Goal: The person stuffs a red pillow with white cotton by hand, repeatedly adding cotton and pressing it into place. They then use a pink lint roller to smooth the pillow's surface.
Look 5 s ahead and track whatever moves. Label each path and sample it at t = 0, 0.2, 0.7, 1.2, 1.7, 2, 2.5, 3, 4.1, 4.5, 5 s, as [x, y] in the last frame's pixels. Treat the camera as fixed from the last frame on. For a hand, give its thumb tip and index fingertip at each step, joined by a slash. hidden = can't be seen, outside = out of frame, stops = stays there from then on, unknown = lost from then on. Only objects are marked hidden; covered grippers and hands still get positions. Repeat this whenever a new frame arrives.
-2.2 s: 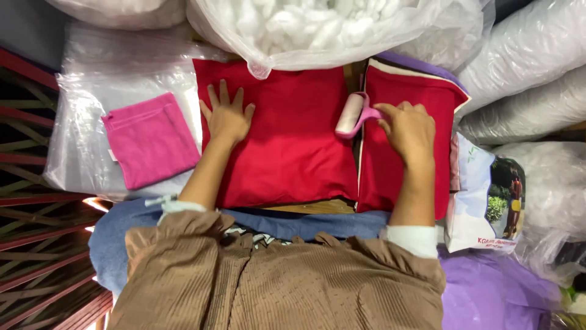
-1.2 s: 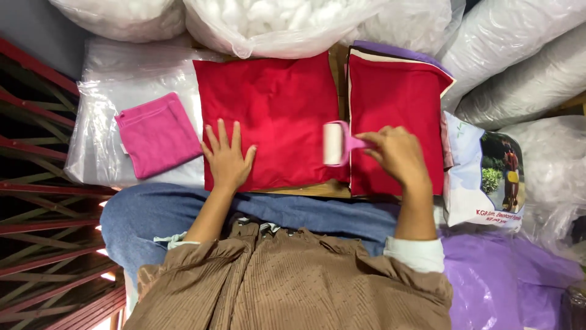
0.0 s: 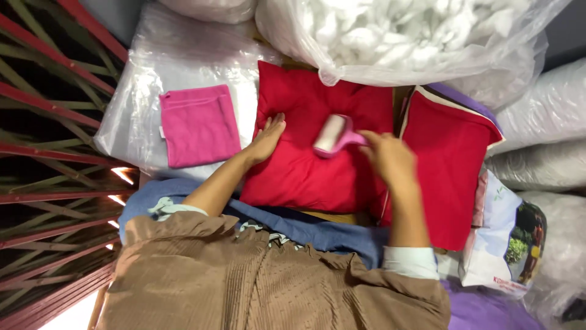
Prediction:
pink lint roller: [341, 137] [359, 155] [337, 181] [380, 165] [360, 162] [345, 156] [380, 148] [389, 151] [326, 192] [347, 188] [336, 189]
left hand: [284, 123]/[284, 116] [293, 139]/[289, 118] [282, 175]/[280, 146] [294, 157]/[291, 140] [313, 119]/[307, 92] [304, 112]/[300, 109] [301, 143]/[292, 119] [287, 162]/[283, 136] [260, 163]/[262, 141] [271, 174]/[272, 152] [261, 171]/[257, 149]
right hand: [365, 152]/[363, 135] [382, 174]/[378, 156] [366, 198]/[360, 180] [402, 191]/[403, 171] [371, 187]/[375, 175] [354, 183]/[359, 176] [367, 168]/[374, 166] [393, 172]/[404, 163] [348, 206]/[343, 189] [365, 201]/[360, 186] [355, 204]/[348, 188]

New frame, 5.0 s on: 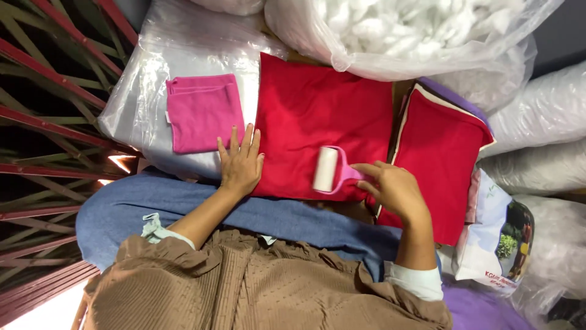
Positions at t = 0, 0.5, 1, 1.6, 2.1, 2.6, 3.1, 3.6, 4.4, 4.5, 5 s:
red pillow: [321, 130] [321, 130] [321, 130] [321, 130] [321, 130] [321, 130] [321, 130] [321, 130] [337, 163] [338, 169] [364, 137]
pink lint roller: [337, 171] [333, 175] [379, 153] [353, 106] [369, 73] [366, 138] [368, 171] [430, 153] [464, 164] stops
left hand: [262, 154]/[259, 131] [261, 154]/[258, 133] [263, 149]/[259, 126] [287, 107]/[281, 85] [284, 92]/[277, 68] [308, 123]/[301, 96] [308, 153]/[305, 128] [273, 98]/[258, 75] [291, 168]/[304, 168] [304, 175]/[304, 177] [255, 147]/[265, 148]
right hand: [356, 185]/[350, 170] [351, 187]/[347, 172] [397, 164]/[394, 151] [367, 126]/[368, 114] [373, 108]/[375, 94] [377, 151]/[376, 139] [374, 182]/[372, 168] [416, 168]/[425, 159] [397, 112]/[414, 96] [406, 121]/[416, 95] [451, 216]/[439, 196]

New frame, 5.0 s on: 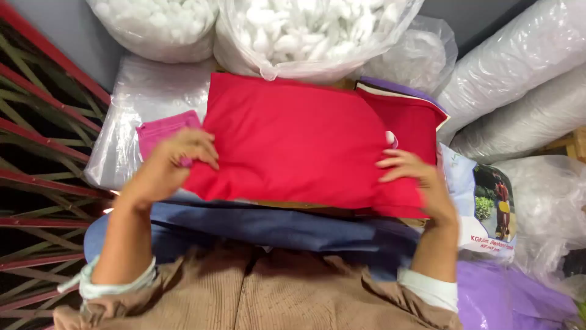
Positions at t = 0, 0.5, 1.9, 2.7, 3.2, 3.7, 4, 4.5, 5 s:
red pillow: [295, 142] [276, 142] stops
pink lint roller: [392, 140] [392, 140] [304, 142] [293, 178] [285, 144] [273, 112] [317, 95] [326, 78] [295, 92]
left hand: [206, 170]/[214, 169] [273, 157]/[268, 133] [247, 152]/[241, 132] [263, 168]/[255, 146] [255, 164]/[250, 139] [258, 127]/[247, 107] [254, 116]/[241, 99] [261, 100]/[248, 85] [263, 118]/[248, 100]
right hand: [391, 193]/[381, 179] [307, 159]/[309, 142] [329, 155]/[325, 144] [321, 196]/[316, 182] [315, 170]/[315, 155] [312, 132]/[308, 122] [349, 114]/[347, 104] [356, 92]/[358, 85] [334, 121]/[334, 110]

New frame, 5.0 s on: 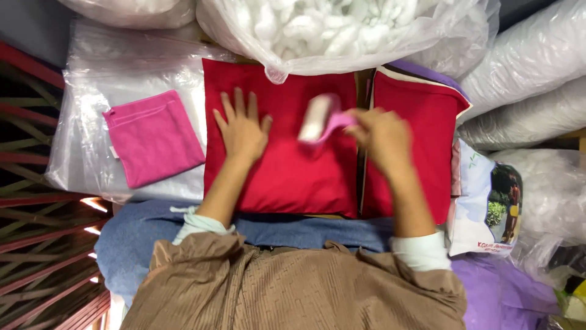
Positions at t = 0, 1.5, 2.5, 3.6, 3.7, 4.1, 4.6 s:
red pillow: [282, 139] [282, 139] [322, 192] [298, 154] stops
pink lint roller: [326, 120] [521, 180] [521, 180] [521, 180] [521, 180] [429, 160] [347, 165]
left hand: [268, 119]/[252, 97] [309, 103]/[299, 83] [236, 181]/[223, 163] [270, 147]/[261, 121] [264, 154]/[256, 128] [268, 170]/[258, 144] [266, 150]/[258, 126]
right hand: [353, 132]/[353, 118] [329, 185]/[347, 159] [463, 156]/[469, 149] [325, 154]/[329, 135] [370, 156]/[382, 148] [423, 166]/[437, 163] [359, 152]/[357, 136]

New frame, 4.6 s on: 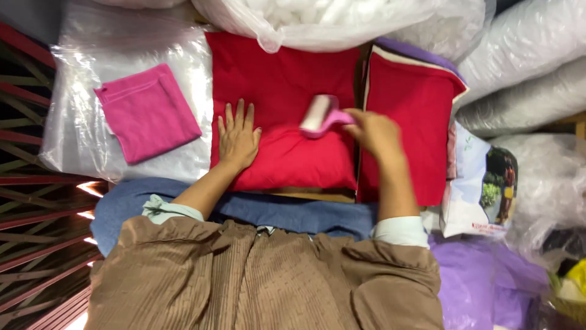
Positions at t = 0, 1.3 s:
pink lint roller: [327, 117] [317, 182]
left hand: [259, 131]/[252, 108] [271, 159]/[264, 131]
right hand: [349, 132]/[348, 117] [343, 187]/[336, 175]

